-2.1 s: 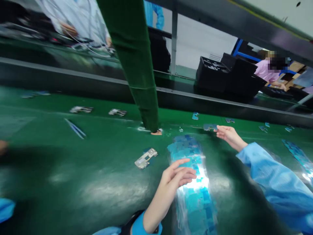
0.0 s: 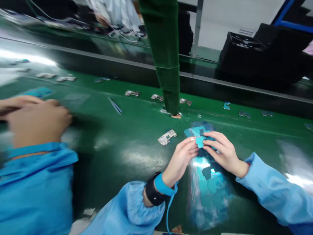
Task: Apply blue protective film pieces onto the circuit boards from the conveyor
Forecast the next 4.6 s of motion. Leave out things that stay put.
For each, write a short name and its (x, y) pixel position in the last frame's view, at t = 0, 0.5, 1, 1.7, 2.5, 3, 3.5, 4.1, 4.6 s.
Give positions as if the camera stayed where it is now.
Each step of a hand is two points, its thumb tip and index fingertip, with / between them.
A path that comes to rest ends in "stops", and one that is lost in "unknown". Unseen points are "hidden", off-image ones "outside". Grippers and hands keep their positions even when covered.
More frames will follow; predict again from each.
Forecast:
phone circuit board: (185, 101) (185, 101) (185, 101) (185, 101) (185, 101) (197, 108) (207, 114) (166, 121) (164, 124)
phone circuit board: (157, 97) (157, 97) (157, 97) (157, 97) (157, 97) (157, 97) (157, 97) (157, 97) (183, 97)
blue protective film piece: (200, 140) (202, 148) (202, 136) (206, 117) (203, 96) (215, 98) (203, 94) (190, 91) hidden
left hand: (200, 141)/(199, 141) (201, 142)/(202, 144) (197, 142)/(198, 136) (197, 144)/(199, 136) (196, 147)/(200, 141) (209, 106)/(204, 101) (204, 118)/(197, 106) (169, 120)/(160, 113) (168, 122)/(164, 112)
right hand: (206, 149)/(203, 145) (205, 147)/(200, 142) (208, 142)/(208, 142) (212, 118)/(213, 121) (207, 97)/(207, 97) (222, 98)/(220, 97) unknown

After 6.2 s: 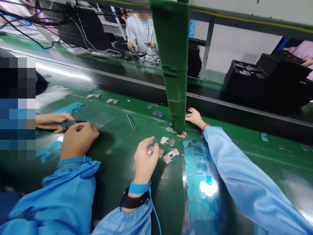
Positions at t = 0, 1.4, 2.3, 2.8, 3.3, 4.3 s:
blue protective film piece: hidden (213, 171) (215, 178) (216, 177) (214, 179) (214, 179)
left hand: (157, 144)/(156, 138) (211, 173)/(207, 175) (209, 175)/(209, 167) (208, 176)/(207, 168) (205, 184)/(207, 173) (212, 187)/(209, 175)
right hand: (184, 113)/(184, 110) (227, 171)/(224, 168) (227, 182)/(228, 181) (227, 182)/(228, 181) (225, 182)/(227, 181) (224, 183)/(225, 182)

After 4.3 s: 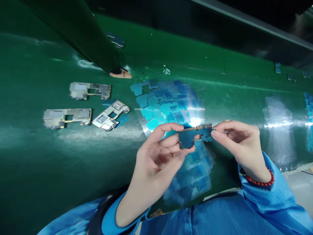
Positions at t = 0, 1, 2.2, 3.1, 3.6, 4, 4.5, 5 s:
phone circuit board: (195, 136) (195, 135) (196, 133) (198, 132) (197, 132) (199, 135) (226, 162) (211, 156)
blue protective film piece: (195, 134) (195, 134) (196, 132) (198, 132) (197, 130) (199, 134) (226, 165) (211, 159)
left hand: (193, 147)/(186, 131) (192, 145)/(186, 130) (191, 141)/(184, 131) (191, 139)/(183, 130) (191, 138)/(180, 129) (193, 141)/(192, 131) (208, 157)/(198, 153) (201, 148)/(192, 145)
right hand: (211, 134)/(213, 133) (211, 134)/(212, 132) (210, 134)/(212, 130) (209, 131)/(211, 129) (214, 127)/(211, 126) (211, 131)/(210, 128) (217, 124)/(206, 121) (201, 153)/(199, 124)

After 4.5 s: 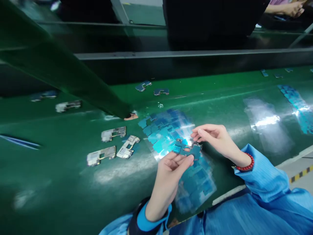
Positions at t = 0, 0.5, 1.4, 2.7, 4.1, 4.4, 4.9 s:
phone circuit board: (188, 149) (176, 151) (201, 84) (214, 76) stops
blue protective film piece: (188, 150) (176, 152) (201, 84) (214, 76) stops
blue protective film piece: hidden hidden hidden (173, 146) (164, 135) (155, 88) (159, 100)
clear sheet of blue film pieces: (179, 157) (179, 157) (179, 157) (179, 157) (179, 157) (182, 154) (177, 150)
left hand: (196, 156)/(190, 156) (191, 152)/(186, 152) (164, 144)/(162, 140) (166, 139)/(170, 140) (156, 140)/(164, 143) (175, 144)/(177, 132) (174, 141)/(167, 130)
right hand: (197, 132)/(191, 132) (193, 155)/(185, 135) (198, 90)/(199, 79) (183, 143)/(174, 140) (173, 134)/(178, 133) (162, 86)/(168, 90) (125, 88)/(127, 85)

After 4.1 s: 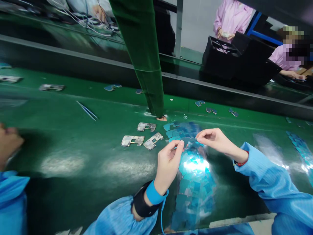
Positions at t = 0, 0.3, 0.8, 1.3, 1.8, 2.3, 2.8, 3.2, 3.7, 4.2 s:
phone circuit board: hidden hidden hidden (171, 100) (197, 147) (202, 147) (205, 153) (203, 155) stops
blue protective film piece: (189, 140) (190, 106) (191, 114) (194, 125) (196, 138) (209, 148) (205, 153) stops
clear sheet of blue film pieces: (191, 168) (192, 165) (188, 159) stops
left hand: (183, 142)/(185, 147) (190, 153)/(193, 143) (189, 150)/(185, 139) (187, 148)/(186, 138) (191, 143)/(192, 140) (196, 149)/(192, 142) (203, 160)/(203, 148) (201, 161)/(203, 148) (203, 160)/(202, 147) (203, 160)/(202, 148)
right hand: (197, 142)/(198, 143) (195, 106)/(197, 109) (165, 99)/(166, 97) (171, 99)/(171, 97) (203, 157)/(204, 139) (220, 149)/(218, 149) (214, 154)/(214, 150) (213, 154)/(212, 152) stops

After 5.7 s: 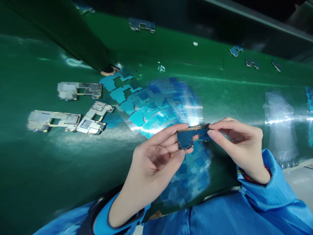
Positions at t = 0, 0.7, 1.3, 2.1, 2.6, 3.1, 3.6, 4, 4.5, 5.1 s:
phone circuit board: (193, 136) (193, 135) (193, 135) (192, 135) (193, 135) (192, 135) (199, 143) (177, 130) (180, 130) (194, 117)
blue protective film piece: (193, 134) (193, 134) (193, 134) (193, 134) (194, 134) (192, 133) (199, 143) (176, 132) (180, 132) (194, 117)
left hand: (191, 148)/(190, 125) (191, 140)/(191, 125) (190, 141)/(191, 125) (190, 141)/(191, 125) (190, 142)/(190, 127) (187, 139)/(186, 123) (202, 153)/(192, 161) (193, 139)/(180, 132) (192, 141)/(183, 132) (194, 143)/(186, 127)
right hand: (209, 133)/(209, 130) (209, 134)/(208, 130) (209, 134)/(208, 129) (208, 133)/(208, 127) (209, 131)/(210, 126) (209, 133)/(207, 126) (214, 123)/(204, 121) (192, 150)/(192, 124) (196, 144)/(194, 125) (207, 126)/(208, 111)

